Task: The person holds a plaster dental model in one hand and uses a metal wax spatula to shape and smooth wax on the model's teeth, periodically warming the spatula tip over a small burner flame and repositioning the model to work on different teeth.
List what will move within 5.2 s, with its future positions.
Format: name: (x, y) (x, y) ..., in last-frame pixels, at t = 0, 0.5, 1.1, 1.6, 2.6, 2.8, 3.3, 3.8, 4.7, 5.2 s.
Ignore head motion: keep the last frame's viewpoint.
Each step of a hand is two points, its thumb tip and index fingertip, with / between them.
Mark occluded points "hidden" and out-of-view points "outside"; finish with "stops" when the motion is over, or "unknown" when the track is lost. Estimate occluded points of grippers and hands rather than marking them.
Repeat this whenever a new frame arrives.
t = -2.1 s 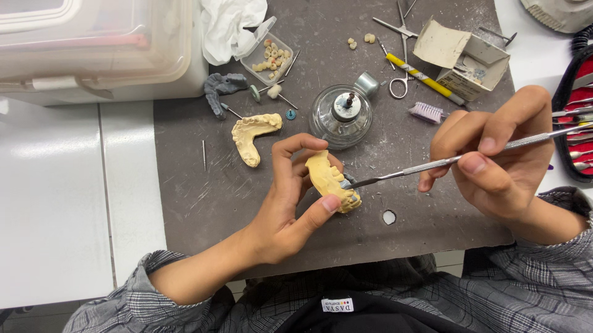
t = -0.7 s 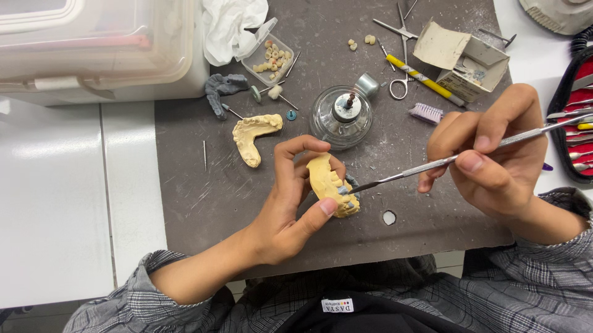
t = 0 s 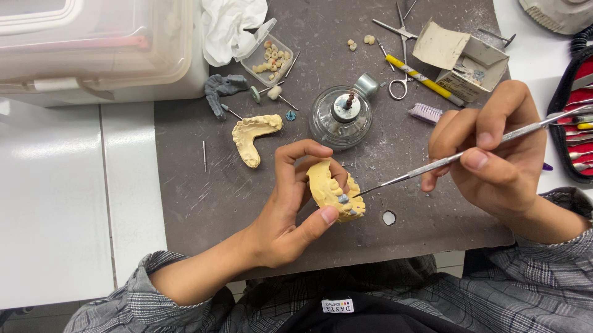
yellow plaster dental model with blue wax teeth: (334, 191) (341, 192) (337, 190) (337, 188) (331, 185) (325, 187) (340, 197) (350, 205) (353, 214) (352, 213)
metal wax spatula: (473, 152) (480, 133) (481, 157) (482, 162) (482, 150) (469, 130) (492, 108) (496, 144) (494, 228) (493, 226)
left hand: (332, 212)/(321, 156) (344, 224)/(323, 172) (352, 222)/(329, 158) (351, 220)/(328, 156) (341, 211)/(322, 152) (328, 209)/(320, 147) (349, 225)/(331, 170) (360, 236)/(351, 184) (362, 243)/(356, 198) (363, 241)/(356, 196)
right hand: (467, 152)/(486, 132) (487, 127)/(501, 113) (484, 147)/(511, 124) (482, 152)/(516, 130) (502, 146)/(525, 124) (509, 145)/(489, 124) (491, 176)/(483, 115) (473, 170)/(479, 144) (425, 224)/(446, 207) (422, 228)/(444, 213)

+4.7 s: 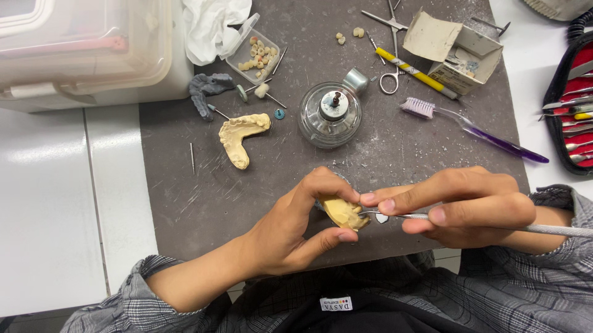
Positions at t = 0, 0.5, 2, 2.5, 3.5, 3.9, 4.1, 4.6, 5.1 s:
yellow plaster dental model with blue wax teeth: (343, 212) (342, 211) (342, 210) (342, 210) (318, 206) (309, 206) (309, 209) (328, 195) (325, 202)
metal wax spatula: (482, 223) (482, 222) (482, 214) (483, 215) (499, 154) (490, 136) (489, 130) (512, 59) (470, 94)
left hand: (353, 241)/(346, 196) (353, 240)/(345, 194) (349, 234)/(340, 193) (349, 235)/(341, 195) (307, 210)/(328, 182) (317, 239)/(324, 185) (308, 239)/(322, 174) (298, 175)/(360, 157) (313, 201)/(353, 173)
right hand: (414, 220)/(434, 204) (412, 225)/(432, 209) (414, 218)/(427, 205) (422, 218)/(434, 201) (418, 165)/(477, 134) (417, 150)/(469, 117) (460, 131)/(475, 116) (491, 109)/(546, 20) (487, 118)/(436, 95)

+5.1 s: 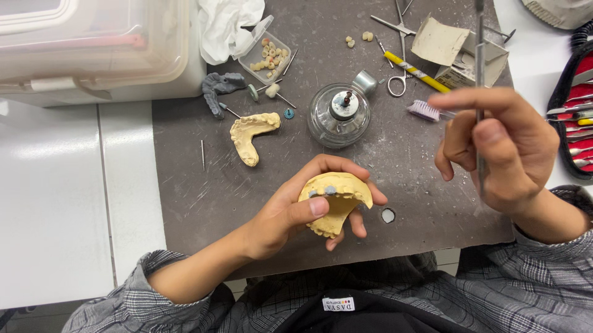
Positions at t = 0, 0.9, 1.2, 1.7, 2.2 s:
yellow plaster dental model with blue wax teeth: (335, 201) (338, 184) (334, 181) (328, 180) (326, 179)
metal wax spatula: (480, 97) (477, 108) stops
left hand: (325, 198)/(362, 173) (339, 220)/(340, 150) (346, 229)/(332, 138) (348, 223)/(323, 146) (347, 224)/(321, 144)
right hand: (496, 121)/(446, 98) (482, 104)/(487, 87) (467, 105)/(472, 88) (469, 105)/(478, 87) (470, 104)/(478, 86)

